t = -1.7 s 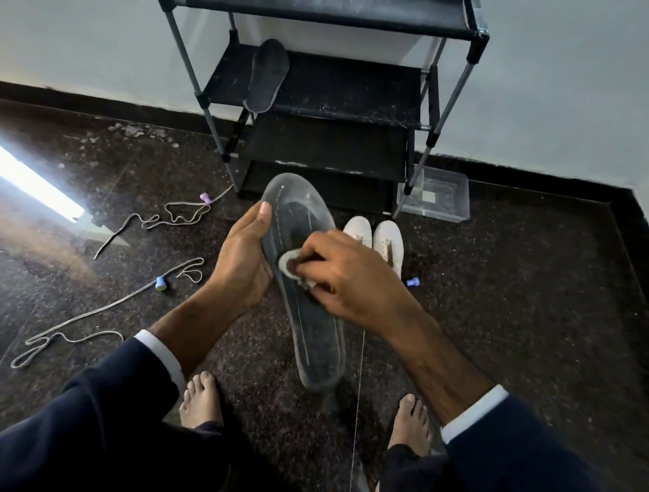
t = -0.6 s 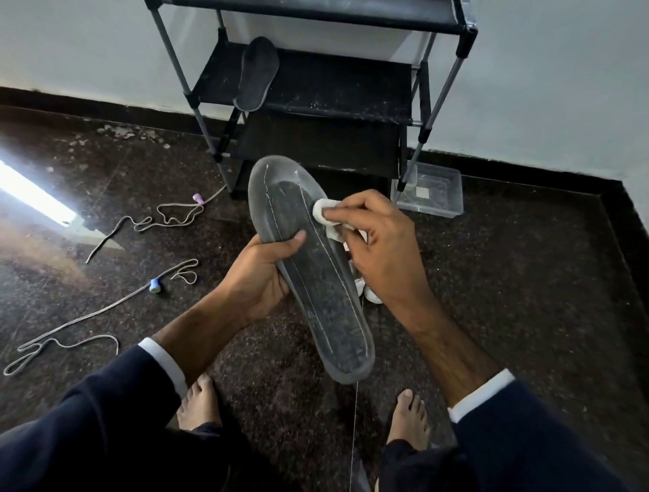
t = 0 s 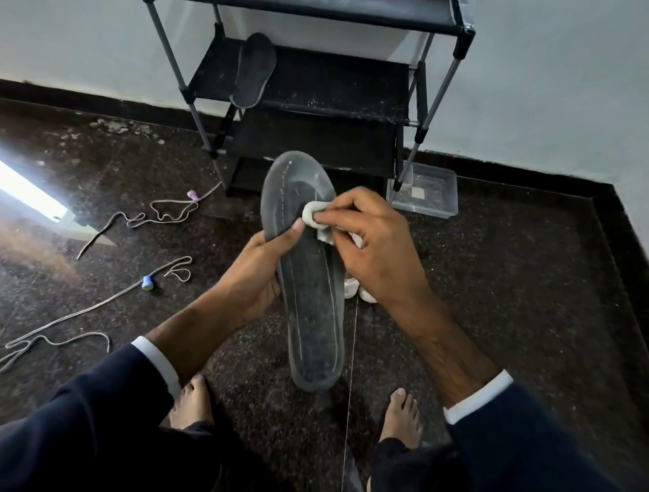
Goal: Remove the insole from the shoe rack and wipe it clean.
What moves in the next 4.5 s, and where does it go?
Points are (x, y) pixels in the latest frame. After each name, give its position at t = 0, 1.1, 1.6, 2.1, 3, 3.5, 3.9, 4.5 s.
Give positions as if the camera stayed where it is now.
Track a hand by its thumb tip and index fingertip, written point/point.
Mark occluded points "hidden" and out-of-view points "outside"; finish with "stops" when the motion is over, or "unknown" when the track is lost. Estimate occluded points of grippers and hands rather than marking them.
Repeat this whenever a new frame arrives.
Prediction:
dark gray insole: (307, 272) (297, 265) (264, 230) (300, 200) (307, 213) (300, 193) (281, 185) (262, 185)
crumpled white wipe: (317, 217) (285, 236) (306, 241) (317, 230) (323, 207) (325, 209) (289, 270) (267, 292)
left hand: (298, 224)/(318, 225) (274, 214)/(317, 228) (220, 182)/(261, 189) (289, 213)/(308, 201) (286, 207)/(330, 218) (284, 215)/(306, 205) (263, 204)/(288, 195) (246, 200)/(271, 187)
right hand: (329, 228)/(317, 213) (301, 242)/(286, 230) (315, 248)/(302, 236) (315, 233)/(313, 219) (334, 220)/(323, 196) (337, 225)/(326, 204) (313, 275)/(290, 263) (288, 293)/(267, 284)

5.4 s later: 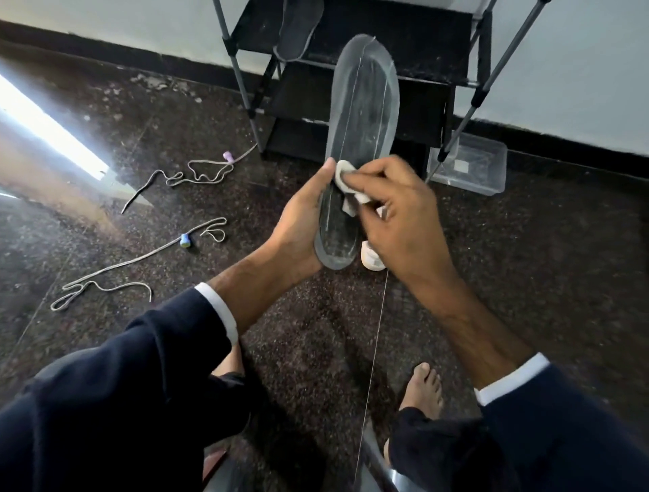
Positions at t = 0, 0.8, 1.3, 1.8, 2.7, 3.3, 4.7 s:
dark gray insole: (355, 150) (304, 130) (345, 159) (346, 123) (264, 0) (265, 8) outside
dark gray insole: (298, 24) (298, 24) (298, 24) (298, 24) (298, 24) (293, 10) (372, 99)
crumpled white wipe: (347, 182) (361, 202) (373, 169) (377, 109) outside outside (401, 104)
left hand: (335, 167)/(376, 184) (287, 140)/(315, 142) (363, 212)/(350, 164) (321, 132)/(327, 94) (249, 22)/(260, 3) (245, 25)/(247, 20) (340, 142)/(329, 122)
right hand: (355, 196)/(346, 169) (370, 208)/(358, 198) (372, 174)/(373, 156) (374, 115)/(376, 102) outside outside (395, 107)/(405, 93)

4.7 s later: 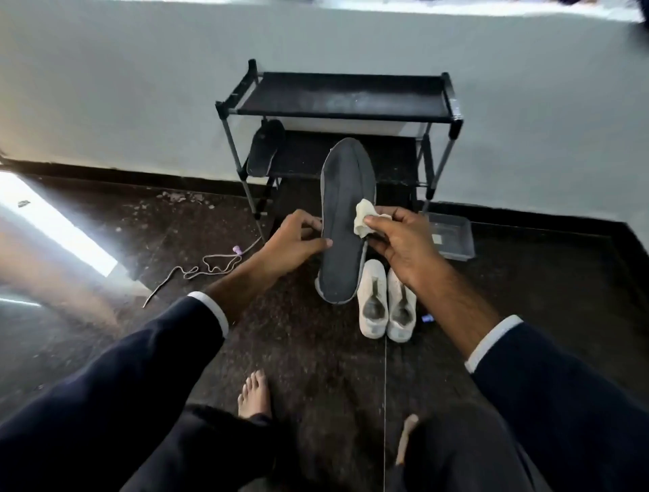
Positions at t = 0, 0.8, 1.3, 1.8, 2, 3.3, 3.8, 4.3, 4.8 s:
dark gray insole: (345, 220) (337, 397) (360, 354) (344, 345) (351, 354) (356, 354) (353, 351) (342, 336) (343, 337)
crumpled white wipe: (365, 218) (403, 319) (367, 281) (343, 285) (368, 265) (367, 260) (345, 280) (346, 286) (367, 261)
left hand: (328, 243)/(319, 232) (340, 324)/(341, 302) (355, 320)/(355, 285) (347, 313)/(350, 277) (358, 319)/(362, 279) (363, 318)/(367, 268) (357, 319)/(360, 270) (346, 307)/(350, 263) (351, 306)/(360, 271)
right hand: (362, 220)/(367, 212) (405, 324)/(408, 315) (372, 292)/(364, 276) (352, 295)/(342, 286) (374, 275)/(370, 266) (373, 268)/(371, 262) (352, 287)/(348, 282) (356, 291)/(349, 284) (374, 268)/(370, 260)

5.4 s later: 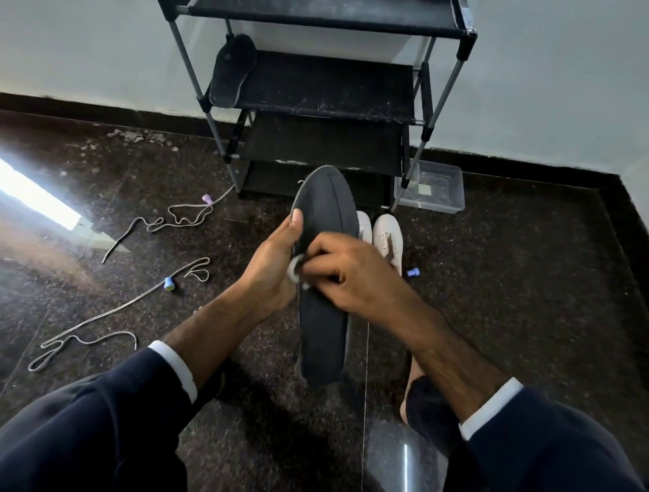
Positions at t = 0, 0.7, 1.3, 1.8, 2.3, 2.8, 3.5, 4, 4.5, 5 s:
dark gray insole: (324, 284) (321, 267) (317, 278) (328, 311) (295, 259) (324, 203) (314, 199) (282, 184) (272, 169) (308, 204)
crumpled white wipe: (296, 270) (320, 242) (328, 229) (363, 206) (307, 264) (330, 224) (314, 248) (285, 296) (284, 297) (353, 204)
left hand: (301, 211)/(329, 209) (290, 203)/(316, 201) (299, 217)/(320, 211) (330, 246)/(345, 235) (276, 211)/(291, 202) (312, 211)/(341, 218) (281, 193)/(337, 209) (256, 185)/(312, 197) (246, 181)/(303, 180) (331, 230)/(311, 179)
right hand: (309, 277)/(301, 273) (329, 253)/(323, 244) (334, 244)/(329, 232) (369, 214)/(366, 204) (319, 272)/(309, 264) (332, 227)/(331, 218) (326, 255)/(317, 246) (307, 295)/(287, 291) (304, 305)/(287, 295) (354, 216)/(351, 196)

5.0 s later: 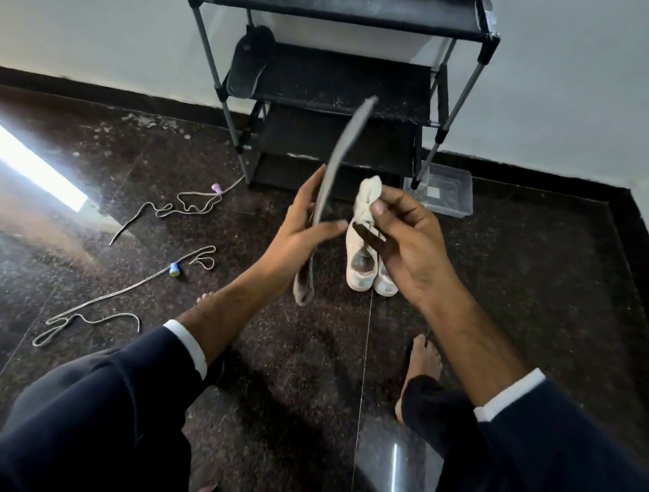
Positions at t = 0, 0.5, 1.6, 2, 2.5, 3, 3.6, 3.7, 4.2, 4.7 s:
dark gray insole: (322, 198) (342, 253) (338, 291) (336, 295) (328, 274) (326, 276) (353, 296) (356, 295) (336, 286) (320, 233)
crumpled white wipe: (368, 200) (384, 208) (322, 227) (325, 219) (341, 226) (341, 231) (359, 216) (350, 217) (314, 248) (326, 242)
left hand: (345, 225)/(327, 173) (348, 224)/(332, 200) (350, 260)/(357, 204) (352, 265)/(360, 221) (339, 239)/(339, 190) (328, 225)/(339, 195) (348, 232)/(362, 215) (337, 215)/(363, 213) (317, 205)/(347, 206) (311, 192)/(333, 194)
right hand: (369, 211)/(367, 192) (385, 215)/(382, 201) (333, 239)/(325, 224) (339, 232)/(331, 215) (353, 232)/(345, 220) (349, 235)/(343, 224) (369, 221)/(364, 210) (358, 226)/(353, 213) (326, 256)/(315, 243) (329, 245)/(326, 235)

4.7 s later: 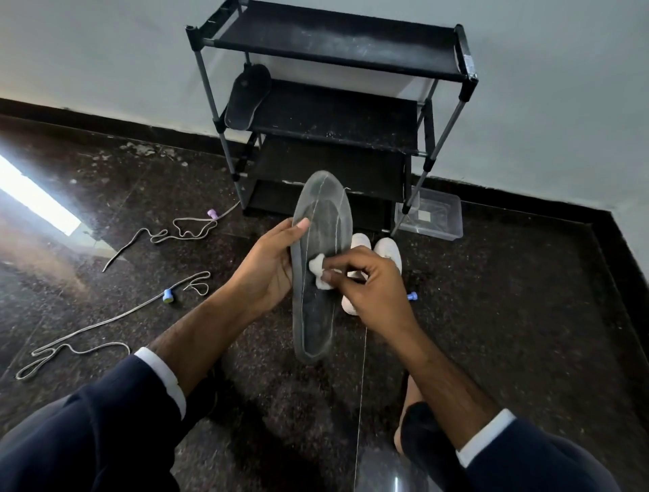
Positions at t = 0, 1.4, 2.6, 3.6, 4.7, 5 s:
dark gray insole: (315, 262) (318, 261) (301, 246) (319, 214) (321, 220) (297, 200)
crumpled white wipe: (320, 271) (306, 320) (306, 286) (297, 280) (339, 226) (328, 222)
left hand: (306, 222)/(327, 224) (307, 228)/(326, 233) (293, 222)/(305, 212) (297, 218)/(338, 234) (299, 221)/(327, 217) (281, 239)/(290, 190)
right hand: (323, 273)/(321, 264) (323, 315)/(308, 313) (320, 293)/(311, 285) (319, 287)/(302, 275) (341, 233)/(353, 192) (330, 228)/(317, 190)

